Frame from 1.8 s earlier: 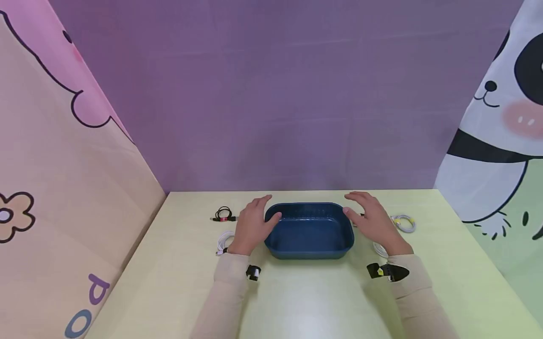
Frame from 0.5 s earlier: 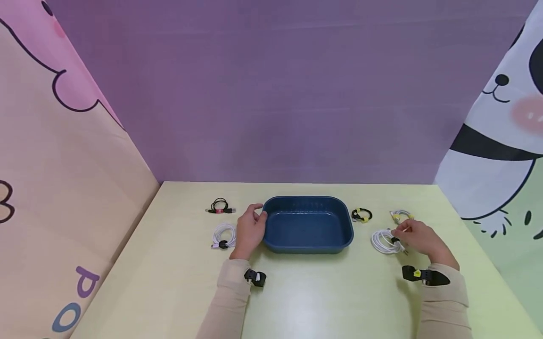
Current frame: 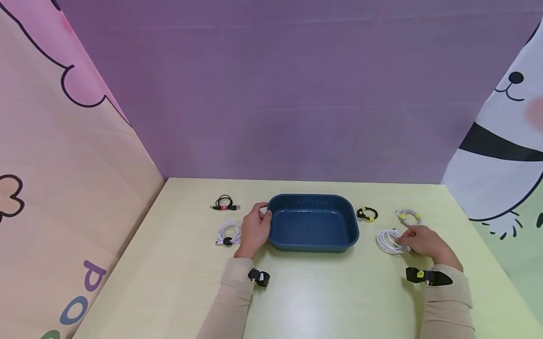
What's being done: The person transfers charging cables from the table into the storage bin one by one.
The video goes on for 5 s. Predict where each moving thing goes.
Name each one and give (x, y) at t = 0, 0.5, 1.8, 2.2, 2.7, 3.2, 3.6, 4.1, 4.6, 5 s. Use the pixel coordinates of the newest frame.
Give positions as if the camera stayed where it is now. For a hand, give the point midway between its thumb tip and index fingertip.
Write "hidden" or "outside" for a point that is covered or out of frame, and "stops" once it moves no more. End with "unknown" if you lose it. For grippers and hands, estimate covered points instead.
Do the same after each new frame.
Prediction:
coiled white cable with black tie: (392, 242) (392, 242) (385, 234) (385, 232) (384, 228) (381, 224) (378, 220) (372, 218) (370, 216) (368, 214)
right hand: (389, 238) (389, 239) (382, 230) (382, 228) (381, 225) (378, 221) (376, 218) (370, 215) (368, 213) (367, 211)

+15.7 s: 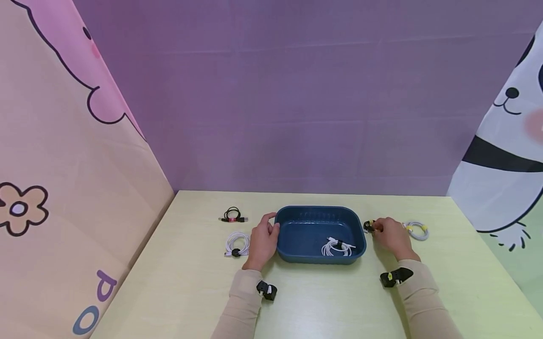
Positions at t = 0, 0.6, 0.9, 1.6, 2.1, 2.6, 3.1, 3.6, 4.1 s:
coiled black cable with yellow ties: (373, 227) (373, 227) (374, 226) (373, 220) (372, 214) (368, 209) (365, 208) (361, 209) (358, 209)
right hand: (364, 228) (364, 229) (365, 228) (364, 223) (363, 217) (359, 213) (356, 212) (353, 212) (350, 213)

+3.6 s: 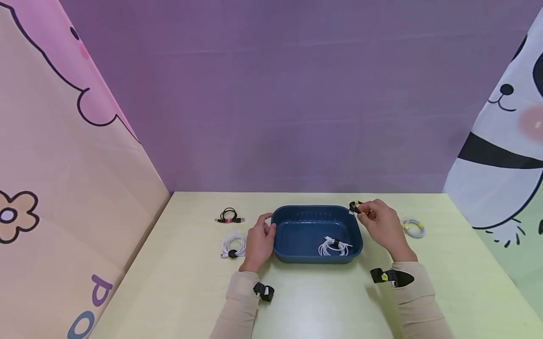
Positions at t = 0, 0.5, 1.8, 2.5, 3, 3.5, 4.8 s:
coiled black cable with yellow ties: (357, 208) (355, 209) (347, 212) (340, 216) (336, 218) (334, 220) (332, 228)
right hand: (349, 211) (346, 212) (339, 215) (329, 221) (327, 223) (325, 225) (323, 229)

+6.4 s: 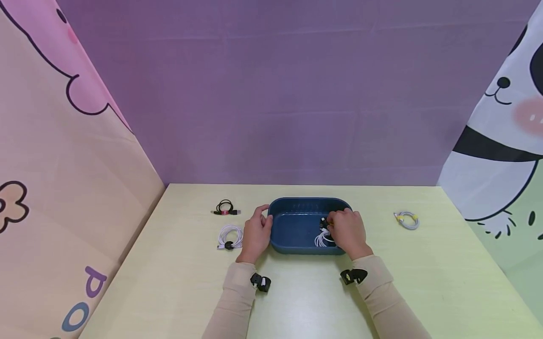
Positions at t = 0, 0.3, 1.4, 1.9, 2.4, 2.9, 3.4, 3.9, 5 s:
right hand: (319, 223) (320, 222) (320, 217) (353, 200) (381, 204) (389, 214) (391, 217) (390, 220) (387, 221)

